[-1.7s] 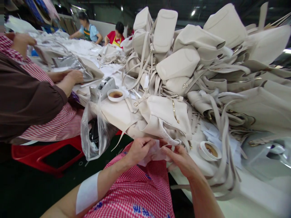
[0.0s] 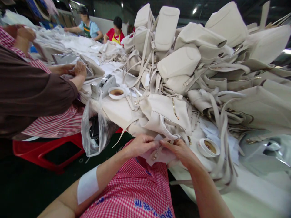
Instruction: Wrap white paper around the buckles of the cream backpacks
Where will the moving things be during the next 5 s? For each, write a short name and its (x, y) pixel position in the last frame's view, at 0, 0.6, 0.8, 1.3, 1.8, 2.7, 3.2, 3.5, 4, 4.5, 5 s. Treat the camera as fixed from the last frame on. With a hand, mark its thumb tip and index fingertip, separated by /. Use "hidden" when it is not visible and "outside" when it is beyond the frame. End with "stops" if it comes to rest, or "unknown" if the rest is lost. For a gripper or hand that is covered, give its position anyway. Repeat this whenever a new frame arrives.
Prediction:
translucent white wrapping paper: (158, 154) (159, 160) (162, 157) (164, 154) (164, 160) (169, 171) (162, 168) (158, 164) (158, 167) (158, 162) (157, 165)
left hand: (158, 145)/(157, 149) (160, 154)/(163, 153) (163, 151)/(162, 153) (159, 159)/(155, 158) (164, 150)/(163, 154) (176, 150)/(169, 152) (166, 157)/(168, 157) (165, 155)/(165, 157) (163, 152)/(161, 153) (162, 153)/(162, 154) (167, 156)/(162, 152)
right hand: (160, 141)/(161, 145) (160, 141)/(162, 145) (161, 140)/(162, 144) (164, 143)/(167, 142) (165, 144)/(167, 145) (167, 182)/(164, 167) (160, 182)/(156, 165) (169, 161)/(168, 153) (165, 151)/(163, 151) (164, 151)/(161, 151) (185, 154)/(181, 156)

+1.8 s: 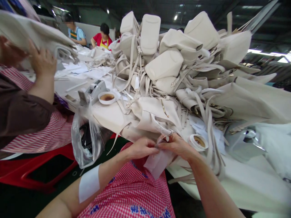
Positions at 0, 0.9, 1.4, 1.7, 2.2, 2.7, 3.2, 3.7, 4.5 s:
translucent white wrapping paper: (158, 161) (165, 171) (158, 169) (153, 166) (153, 169) (153, 164) (152, 167) (153, 158) (150, 159)
piece of clear tape: hidden hidden hidden hidden hidden hidden hidden (253, 135) (263, 145)
left hand: (158, 151)/(157, 155) (169, 150)/(162, 152) (161, 158)/(162, 157) (159, 156)/(160, 158) (157, 153)/(155, 154) (156, 154)/(156, 155) (161, 157)/(157, 153) (159, 154)/(155, 151) (158, 152)/(155, 147)
right hand: (157, 145)/(160, 146) (164, 183)/(160, 168) (157, 184)/(151, 167) (163, 161)/(162, 153) (159, 151)/(157, 152) (158, 152)/(155, 152) (177, 152)/(174, 154) (258, 128)/(261, 130) (270, 147)/(271, 150)

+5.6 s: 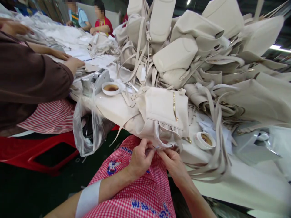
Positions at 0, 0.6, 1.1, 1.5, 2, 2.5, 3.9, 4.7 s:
translucent white wrapping paper: (151, 151) (152, 153) (145, 162) (147, 165) (151, 153) (151, 152) (151, 153) (144, 171)
left hand: (153, 150)/(154, 146) (155, 149)/(155, 149) (156, 149)/(150, 148) (157, 154)/(154, 150) (153, 151)/(154, 150) (152, 150)/(155, 151) (154, 151)/(151, 147) (156, 158)/(151, 151)
right hand: (156, 149)/(156, 158) (156, 149)/(153, 155) (153, 150)/(155, 150) (153, 150)/(154, 150) (161, 154)/(157, 153) (161, 154)/(156, 156) (160, 155)/(164, 158) (156, 158)/(156, 154)

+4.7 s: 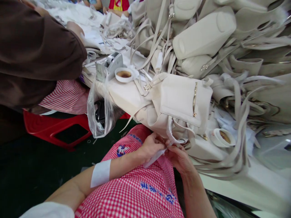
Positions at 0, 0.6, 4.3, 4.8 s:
left hand: (167, 147)/(162, 140) (161, 143)/(160, 141) (150, 101)/(153, 101) (149, 97)/(153, 97)
right hand: (168, 147)/(168, 144) (169, 143)/(170, 141) outside (216, 58)/(213, 65)

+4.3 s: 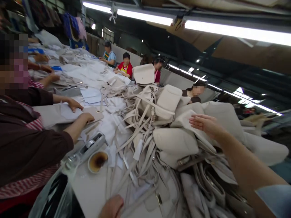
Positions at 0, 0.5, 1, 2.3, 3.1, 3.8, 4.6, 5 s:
cream backpack with buckle strap: hidden hidden hidden (153, 153) (255, 162) (157, 196) (148, 187) (146, 182)
thin white stick: hidden hidden (129, 173) (126, 174) (129, 181) (134, 169) (134, 152) (133, 157)
left hand: (120, 211)/(124, 209) (118, 211)/(122, 212) (117, 213)/(122, 212) (120, 213)/(126, 202) (128, 205)/(126, 206) (144, 175)/(140, 170) (140, 158)/(135, 154) (132, 169)/(131, 152)
right hand: (193, 120)/(191, 117) (185, 198)/(184, 197) (144, 157)/(140, 155) (161, 147)/(160, 145) (284, 158)/(278, 143) (162, 215)/(156, 207) outside (158, 181)/(159, 185)

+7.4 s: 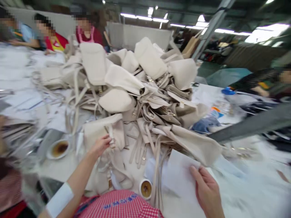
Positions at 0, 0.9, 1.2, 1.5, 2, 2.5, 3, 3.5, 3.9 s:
white paper sheet: (181, 173) (112, 141) (110, 142) (110, 141) (110, 141) (111, 141) (111, 141) (110, 143) (109, 142)
left hand: (115, 139)/(114, 137) (113, 143)/(110, 142) (112, 142)/(109, 145) (112, 143)/(109, 145) (111, 144)/(108, 145) (112, 142)/(111, 139) (111, 144)/(111, 140) (111, 137)/(110, 138) (113, 134)/(112, 136)
right hand: (188, 167)/(186, 166) (114, 135)/(115, 136) (112, 136)/(113, 136) (110, 138)/(111, 137) (110, 139)/(112, 137) (113, 137)/(114, 136) (111, 139)/(112, 139) (112, 137)/(114, 141) (112, 140)/(111, 141)

